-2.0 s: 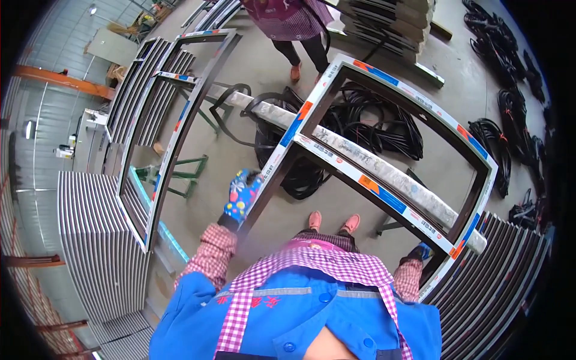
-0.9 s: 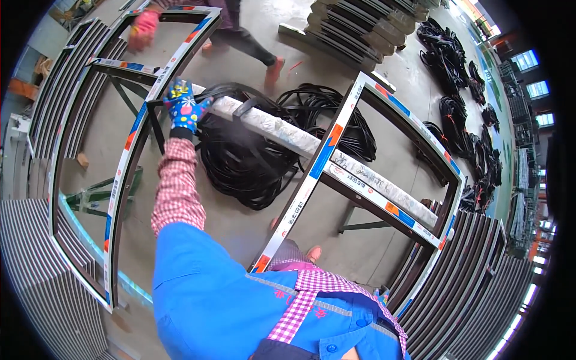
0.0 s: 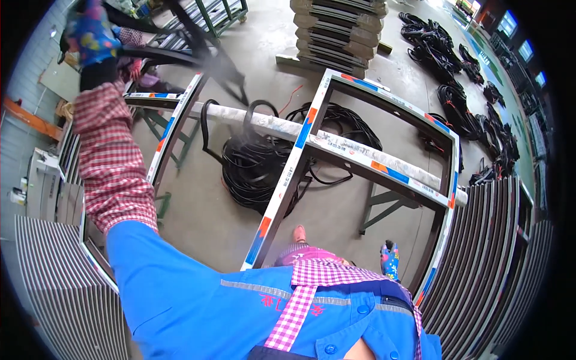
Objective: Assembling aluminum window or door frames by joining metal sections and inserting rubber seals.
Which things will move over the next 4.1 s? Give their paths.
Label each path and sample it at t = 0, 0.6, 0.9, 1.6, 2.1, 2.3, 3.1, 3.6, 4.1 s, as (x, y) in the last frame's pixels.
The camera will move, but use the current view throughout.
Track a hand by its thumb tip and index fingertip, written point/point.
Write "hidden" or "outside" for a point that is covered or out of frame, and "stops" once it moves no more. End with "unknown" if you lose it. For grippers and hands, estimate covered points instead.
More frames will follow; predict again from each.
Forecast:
long black rubber seal strip: (203, 58) (274, 230) (404, 233) (467, 266) (446, 267) (441, 267) (408, 320) (412, 313) (426, 313)
right hand: (384, 248)/(387, 244) (421, 253)/(423, 242) (450, 276)/(456, 263) (454, 300)/(467, 273) (454, 312)/(459, 296) (449, 311)/(452, 294) (406, 292)/(397, 276) (425, 291)/(434, 276) (452, 255)/(456, 249)

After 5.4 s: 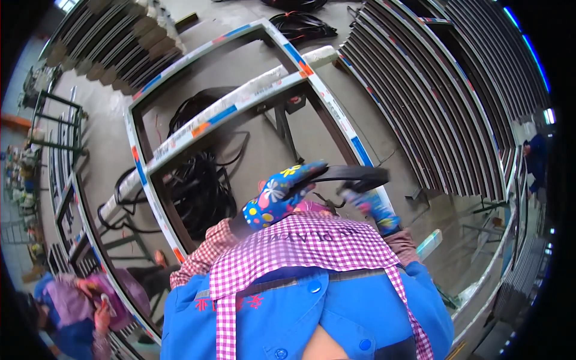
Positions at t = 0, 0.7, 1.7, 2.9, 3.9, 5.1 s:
long black rubber seal strip: (347, 173) (315, 107) (307, 93) (287, 104) (292, 97) (297, 100)
left hand: (310, 188)/(324, 167) (272, 137)/(278, 128) (283, 123)/(279, 118) (275, 114)/(272, 123) (282, 103)/(279, 87) (317, 110)/(312, 113)
right hand: (354, 194)/(355, 190) (335, 174)/(345, 156) (328, 129)/(323, 129) (296, 95)/(297, 107) (294, 97)/(292, 95) (329, 117)/(337, 107)

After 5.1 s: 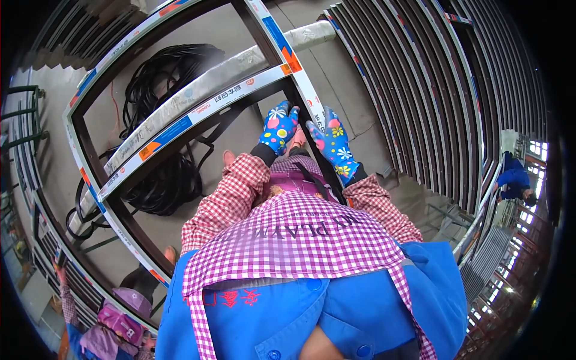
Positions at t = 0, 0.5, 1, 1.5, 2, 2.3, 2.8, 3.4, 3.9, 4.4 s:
long black rubber seal strip: (270, 93) (268, 92) (298, 103) (296, 106) (287, 95) (253, 100) (224, 120) (191, 196) (133, 238) (124, 206)
left hand: (296, 106)/(288, 107) (299, 106)/(292, 99) (302, 105)/(311, 87) (302, 101)/(317, 83) (298, 80)/(303, 77) (294, 81)/(302, 74) (255, 143)/(258, 126) (215, 223)/(196, 227) (189, 254)/(176, 246) (155, 226)/(146, 225)
right hand: (310, 123)/(323, 108) (304, 127)/(321, 107) (306, 111)/(317, 99) (302, 107)/(312, 98) (296, 95)/(305, 87) (295, 92)/(305, 88) (261, 112)/(260, 104) (205, 197)/(204, 196) (136, 240)/(125, 234) (136, 189)/(139, 180)

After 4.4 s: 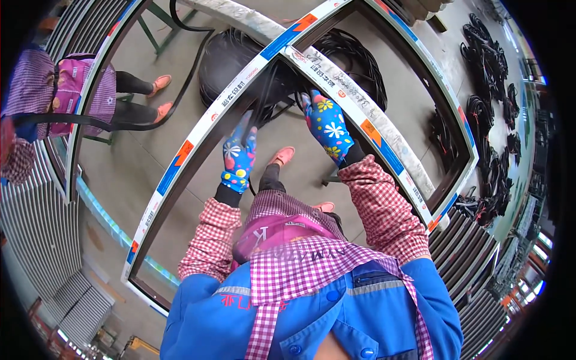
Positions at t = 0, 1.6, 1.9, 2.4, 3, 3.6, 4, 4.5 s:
long black rubber seal strip: (270, 81) (267, 82) (254, 91) (251, 94) (260, 92) (317, 111) (316, 108) (325, 119)
left hand: (254, 130)/(247, 115) (246, 116)/(244, 112) (230, 117)/(230, 105) (233, 111)/(245, 127) (247, 93)/(238, 73) (254, 91)/(247, 75) (263, 84)/(254, 75) (307, 88)/(288, 86)
right hand: (301, 100)/(310, 101) (274, 89)/(276, 97) (266, 81)/(263, 91) (268, 83)/(260, 82) (270, 88)/(268, 89) (273, 72)/(264, 62) (277, 69)/(262, 48) (318, 82)/(324, 56)

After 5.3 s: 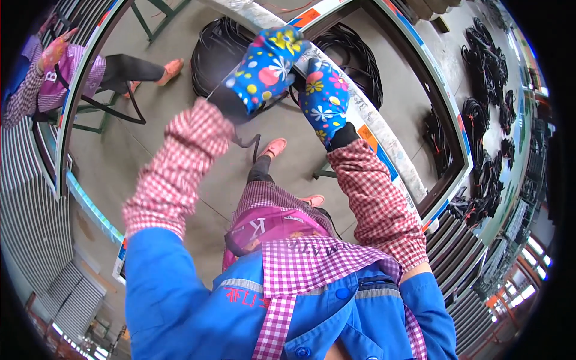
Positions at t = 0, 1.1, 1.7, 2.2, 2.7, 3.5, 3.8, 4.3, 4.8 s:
long black rubber seal strip: (297, 85) (283, 79) (276, 72) (270, 101) (333, 139) (351, 149) (359, 153) (363, 156) (357, 149)
left hand: (293, 68)/(301, 48) (279, 64)/(292, 42) (269, 59)/(258, 47) (247, 61)/(243, 46) (324, 132)/(312, 117) (326, 131)/(325, 127) (341, 134)/(340, 130) (349, 147)/(350, 150) (350, 142)/(376, 131)
right hand: (302, 82)/(313, 67) (287, 72)/(299, 58) (284, 58)/(295, 46) (254, 50)/(260, 50) (329, 166)/(323, 160) (373, 171)/(367, 162) (373, 171)/(367, 162) (371, 161)/(388, 149) (362, 154)/(374, 143)

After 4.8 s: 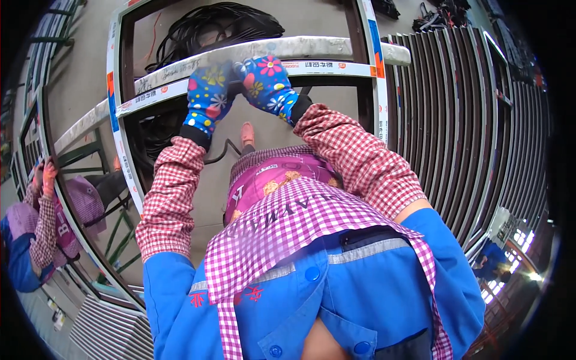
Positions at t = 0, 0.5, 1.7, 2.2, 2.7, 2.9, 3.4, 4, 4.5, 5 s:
long black rubber seal strip: (236, 87) (234, 89) (241, 86) (299, 79) (318, 80) (316, 80) (302, 80) (220, 91) (201, 94) (200, 93)
left hand: (230, 88)/(230, 60) (226, 86)/(229, 61) (235, 84)/(232, 63) (284, 78)/(281, 59) (308, 79)/(309, 59) (309, 77)/(309, 59) (291, 77)/(294, 59) (210, 91)/(204, 69) (181, 85)/(186, 72) (187, 90)/(188, 72)
right hand: (242, 85)/(238, 69) (242, 93)/(240, 72) (250, 85)/(243, 65) (307, 82)/(307, 57) (328, 79)/(332, 57) (323, 80)/(325, 59) (314, 79)/(313, 59) (246, 88)/(236, 64) (208, 94)/(202, 74) (209, 94)/(205, 77)

